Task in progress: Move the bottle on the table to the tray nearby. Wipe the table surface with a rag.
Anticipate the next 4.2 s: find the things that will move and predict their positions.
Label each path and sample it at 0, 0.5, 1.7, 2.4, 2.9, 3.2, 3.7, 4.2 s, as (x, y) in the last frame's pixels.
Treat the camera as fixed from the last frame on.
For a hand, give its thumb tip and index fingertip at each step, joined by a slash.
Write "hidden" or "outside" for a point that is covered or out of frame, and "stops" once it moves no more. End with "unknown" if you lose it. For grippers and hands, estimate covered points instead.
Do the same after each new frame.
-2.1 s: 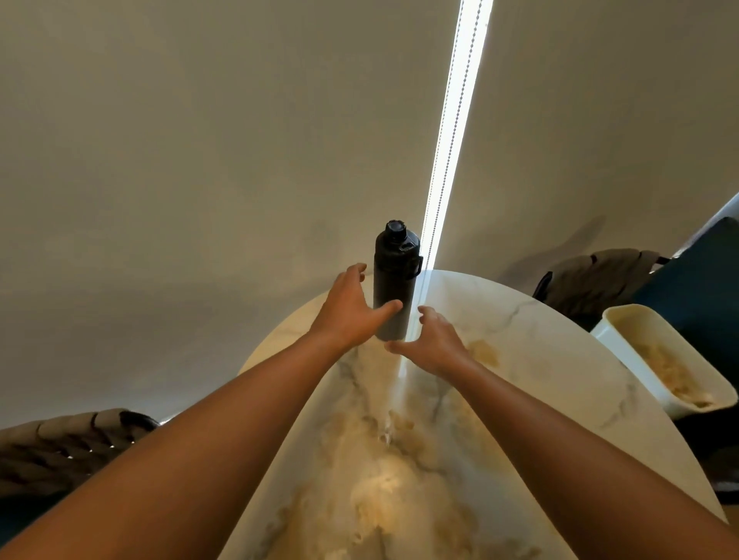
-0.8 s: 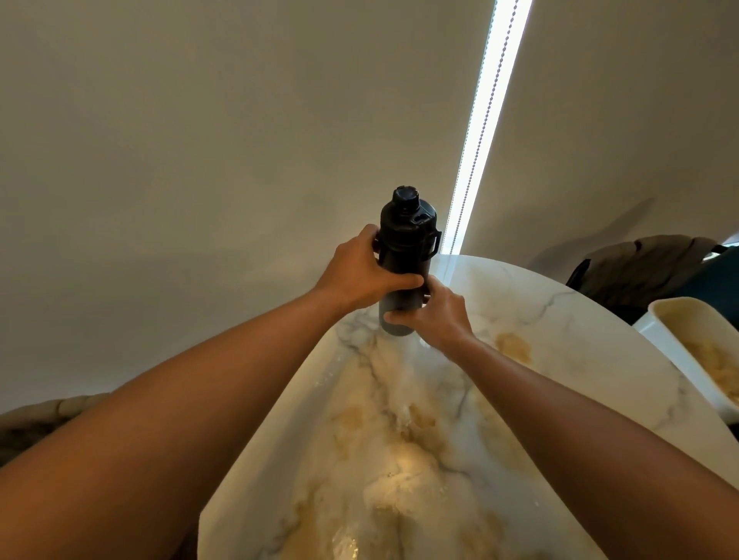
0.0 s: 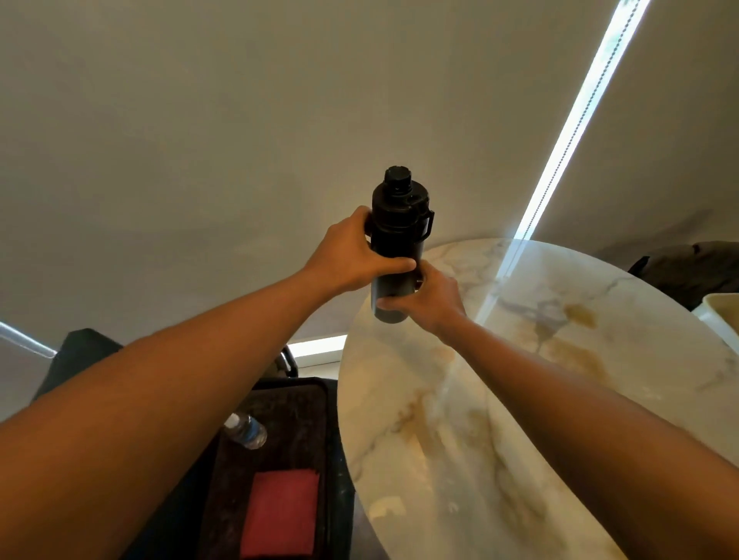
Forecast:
black water bottle: (397, 245) (279, 309) (270, 412) (275, 413) stops
red rag: (281, 513) (281, 513) (281, 513) (281, 513) (281, 513) (279, 514) (274, 518) (256, 503)
left hand: (414, 263)/(384, 217) (291, 333)/(266, 284) (276, 434)/(259, 404) (279, 439)/(263, 409) (265, 506)/(255, 489) (262, 510)/(254, 500) (248, 511)/(250, 507) (245, 484)/(242, 486)
right hand: (378, 299)/(402, 267) (273, 362)/(300, 326) (271, 445)/(284, 421) (276, 447)/(299, 419) (285, 504)/(298, 466) (289, 502)/(296, 470) (289, 502)/(288, 486) (262, 480)/(260, 479)

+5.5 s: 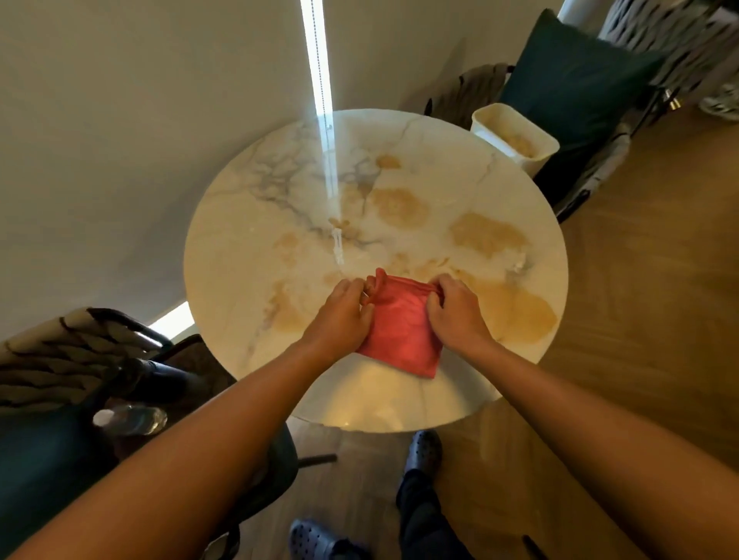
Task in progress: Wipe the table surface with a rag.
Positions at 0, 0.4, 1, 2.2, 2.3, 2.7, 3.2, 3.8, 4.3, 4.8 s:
red rag: (402, 323) (408, 311) (344, 279) (286, 326) (296, 348) (334, 301) (357, 361) (324, 304) (359, 357) (371, 357)
left hand: (371, 304)/(371, 295) (358, 298)/(352, 279) (283, 305)/(267, 286) (239, 312)/(235, 297) (241, 313)/(236, 299) (255, 317)/(247, 301) (257, 316)/(249, 303) (261, 315)/(250, 303) (316, 313)/(309, 299) (409, 360)/(396, 321)
right hand: (435, 298)/(427, 293) (374, 320)/(383, 287) (304, 287)/(327, 256) (256, 353)/(249, 318) (271, 379)/(261, 343) (309, 321)/(303, 291) (337, 394)/(322, 358) (297, 325)/(294, 294) (352, 358)/(344, 325) (491, 341)/(504, 318)

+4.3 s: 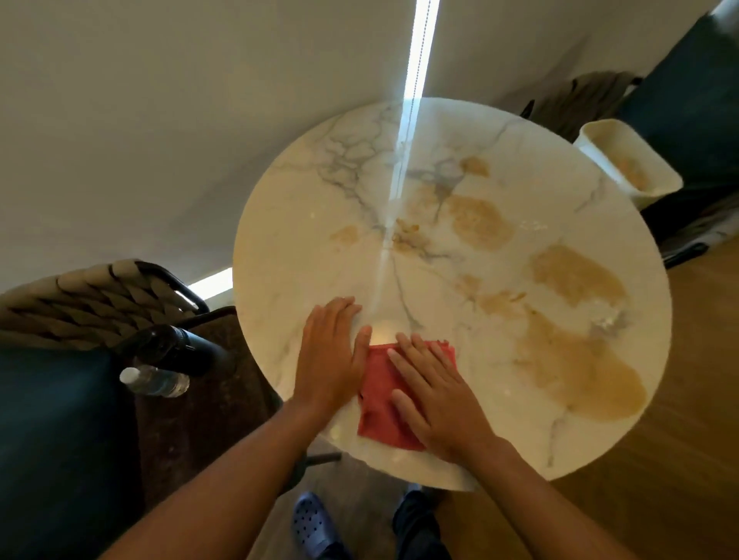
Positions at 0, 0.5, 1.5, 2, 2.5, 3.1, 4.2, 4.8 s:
red rag: (404, 393) (412, 391) (572, 394) (584, 380) (600, 363) (608, 349) (515, 304) (524, 285)
left hand: (365, 327)/(359, 307) (458, 405)/(451, 355) (639, 429)/(648, 390) (625, 427)/(622, 373) (646, 400)/(633, 347) (539, 353)/(537, 313) (452, 319)/(451, 287) (452, 317)/(452, 284)
right hand: (394, 388)/(393, 347) (564, 411)/(583, 385) (648, 438)/(643, 416) (667, 407)/(628, 394) (661, 396)/(612, 383) (585, 330)/(629, 316) (477, 315)/(486, 282) (489, 285)/(500, 258)

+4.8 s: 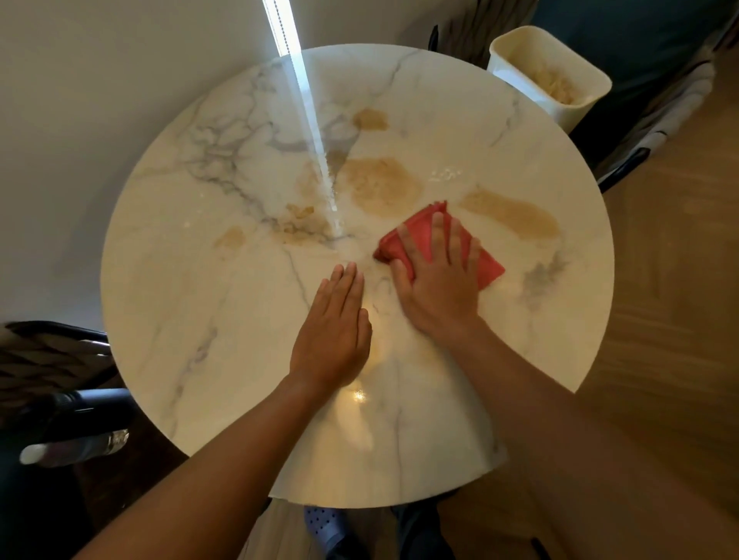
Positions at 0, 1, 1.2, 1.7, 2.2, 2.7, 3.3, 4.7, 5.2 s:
red rag: (438, 251) (451, 275) (496, 294) (497, 198) (504, 277) (412, 222) (407, 289) (304, 227) (350, 192)
left hand: (361, 309)/(355, 270) (365, 307)/(358, 269) (404, 290)/(393, 250) (411, 285)/(396, 248) (381, 287)/(369, 253) (341, 282)/(332, 251) (282, 301)/(272, 267) (276, 299)/(256, 260) (276, 299)/(256, 261)
right hand: (398, 261)/(406, 226) (416, 302)/(418, 259) (462, 324)/(464, 279) (461, 205)/(479, 175) (477, 312)/(475, 263) (378, 240)/(388, 201) (383, 324)/(375, 275) (285, 261)/(270, 226) (339, 226)/(319, 195)

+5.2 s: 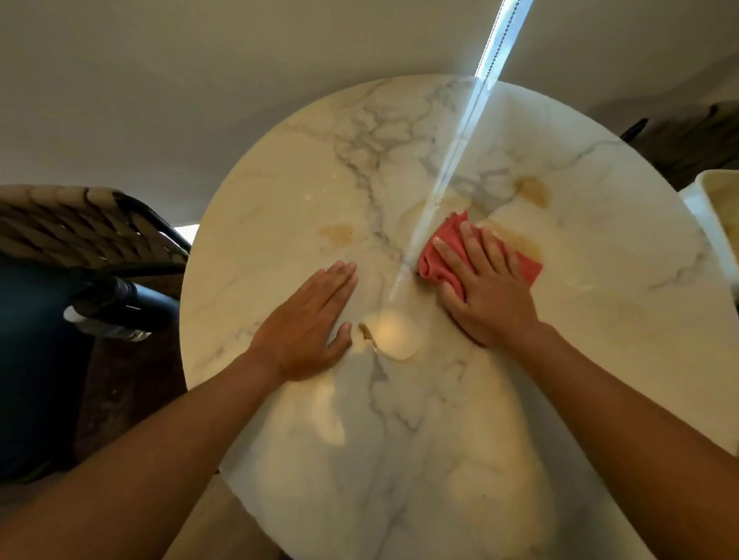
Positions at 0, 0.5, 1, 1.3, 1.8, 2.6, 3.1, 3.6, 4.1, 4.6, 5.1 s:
red rag: (476, 257) (393, 323) (373, 363) (374, 270) (348, 319) (339, 256) (372, 180) (377, 245) (304, 169) (301, 281) (345, 258)
left hand: (348, 320)/(350, 272) (313, 313)/(315, 271) (287, 309)/(288, 264) (273, 284)/(269, 241) (270, 276)/(265, 235) (270, 277)/(266, 235) (271, 276)/(266, 231) (273, 278)/(268, 234) (253, 263)/(244, 219) (273, 258)/(258, 226) (377, 250)/(385, 218)
right hand: (445, 283)/(443, 241) (365, 353)/(354, 311) (315, 378)/(334, 328) (333, 271)/(352, 241) (322, 336)/(318, 299) (309, 274)/(304, 240) (337, 176)/(346, 153) (356, 264)/(345, 232) (270, 176)/(272, 155) (319, 252)/(322, 222) (423, 249)/(434, 220)

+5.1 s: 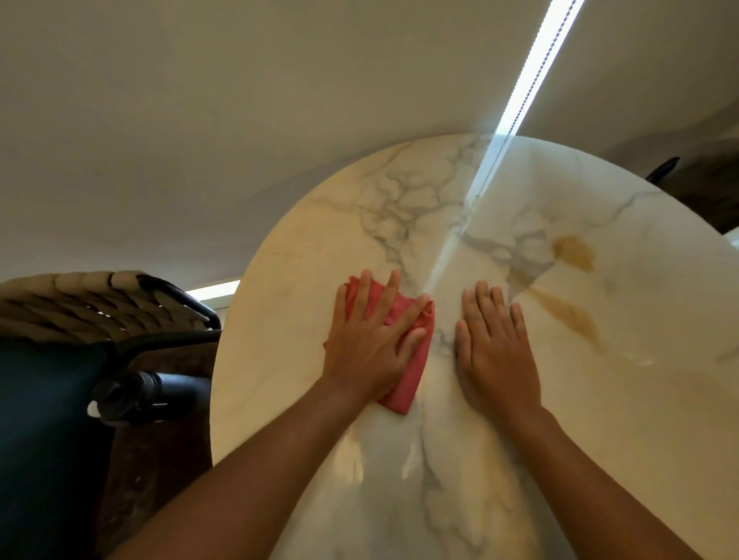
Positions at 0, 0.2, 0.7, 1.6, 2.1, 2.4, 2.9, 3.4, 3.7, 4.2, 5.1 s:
red rag: (382, 341) (380, 279) (288, 279) (395, 454) (538, 425) (598, 402) (637, 345) (639, 316) (565, 284) (613, 269) (584, 303)
left hand: (416, 331)/(422, 294) (410, 269)/(415, 242) (311, 266)/(308, 238) (441, 475)/(433, 405) (589, 456)/(594, 397) (648, 423)/(654, 373) (686, 353)/(680, 316) (501, 303)/(469, 261) (486, 301)/(467, 262) (486, 298)/(470, 259) (477, 304)/(467, 263)
right hand: (465, 326)/(473, 291) (466, 325)/(475, 290) (465, 322)/(474, 288) (504, 393)/(509, 354) (670, 404)/(685, 377) (700, 411)/(719, 390) (719, 420)/(728, 394) (607, 313)/(657, 290) (530, 292)/(549, 259) (591, 275)/(603, 243) (572, 321)/(560, 280)

